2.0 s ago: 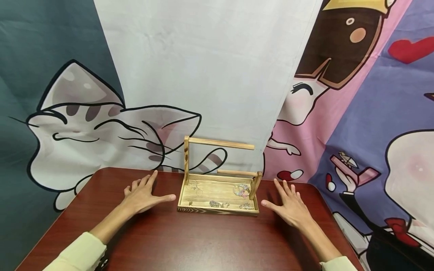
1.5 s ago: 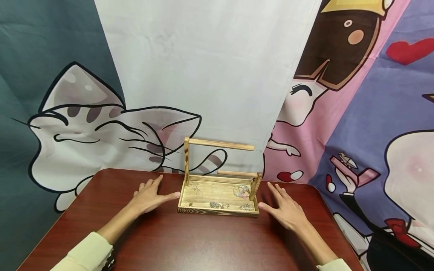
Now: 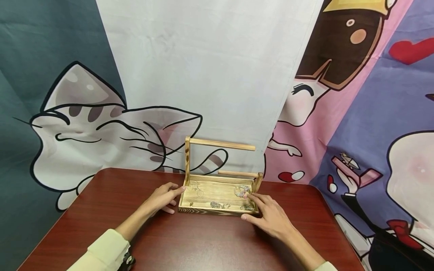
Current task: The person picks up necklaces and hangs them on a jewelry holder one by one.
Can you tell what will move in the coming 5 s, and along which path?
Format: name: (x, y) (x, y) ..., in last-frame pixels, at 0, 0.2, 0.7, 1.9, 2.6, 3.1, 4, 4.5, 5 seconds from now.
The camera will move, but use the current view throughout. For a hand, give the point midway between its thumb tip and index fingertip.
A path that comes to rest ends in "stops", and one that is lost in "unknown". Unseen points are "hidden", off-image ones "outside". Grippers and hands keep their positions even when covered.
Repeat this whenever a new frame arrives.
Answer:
pastel beaded necklace: (243, 191) (243, 191) (243, 191) (244, 189) (242, 189) (232, 187) (227, 187) (220, 190) (220, 189)
right hand: (245, 206) (242, 207) (231, 205) (227, 198) (224, 199) (213, 198) (211, 193) (215, 195) (216, 196)

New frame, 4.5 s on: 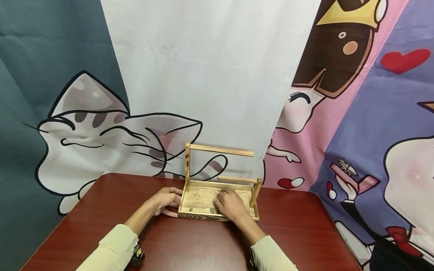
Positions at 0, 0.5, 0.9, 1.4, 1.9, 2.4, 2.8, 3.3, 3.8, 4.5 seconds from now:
pastel beaded necklace: (220, 195) (220, 195) (221, 196) (222, 197) (224, 196) (221, 196) (226, 195) (230, 188) (235, 181) (245, 168)
right hand: (215, 200) (216, 202) (217, 194) (220, 189) (217, 187) (217, 187) (220, 186) (225, 177) (233, 166) (242, 150)

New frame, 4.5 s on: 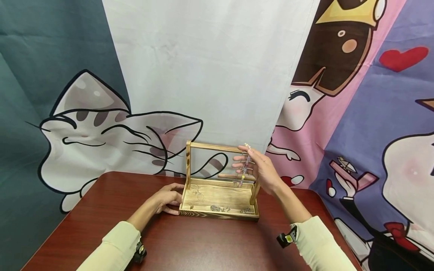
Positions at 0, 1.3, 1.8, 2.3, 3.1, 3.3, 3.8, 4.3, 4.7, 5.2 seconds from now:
pastel beaded necklace: (245, 166) (258, 151) (253, 154) (245, 156) (233, 158) (231, 157) (223, 161) (216, 161) (210, 161) (202, 161)
right hand: (242, 148) (259, 129) (252, 133) (243, 137) (229, 139) (226, 140) (218, 142) (210, 144) (203, 144) (194, 143)

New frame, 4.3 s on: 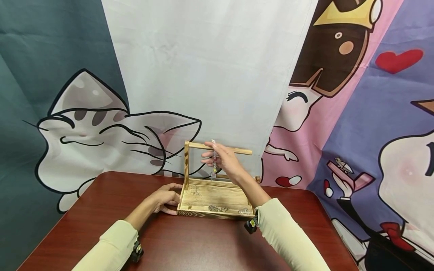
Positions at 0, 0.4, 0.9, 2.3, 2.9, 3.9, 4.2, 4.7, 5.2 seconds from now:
pastel beaded necklace: (214, 161) (208, 161) (201, 161) (196, 166) (197, 170) (204, 173) stops
right hand: (208, 144) (201, 144) (192, 143) (194, 165) (193, 181) (189, 186) (187, 193) (194, 199) (209, 201)

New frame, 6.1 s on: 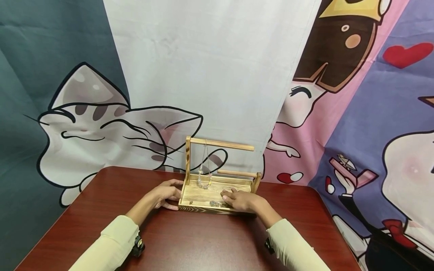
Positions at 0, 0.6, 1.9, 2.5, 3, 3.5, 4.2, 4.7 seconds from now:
thin chain necklace with pendant: hidden hidden hidden hidden (228, 182) (227, 186) (225, 192) (227, 192)
right hand: (222, 196) (220, 195) (227, 191) (228, 193) (224, 185) (222, 187) (223, 190) (220, 185)

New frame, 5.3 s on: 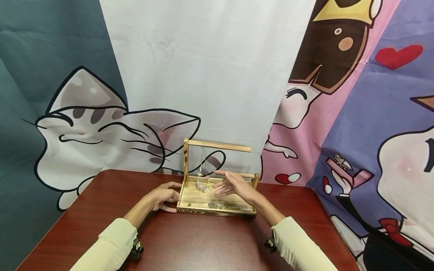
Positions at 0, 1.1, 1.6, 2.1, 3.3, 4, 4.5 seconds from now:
thin chain necklace with pendant: (227, 189) (240, 171) (247, 163) (259, 153) (262, 143) (250, 146) (245, 150)
right hand: (219, 173) (234, 152) (239, 143) (249, 129) (254, 116) (243, 121) (238, 124)

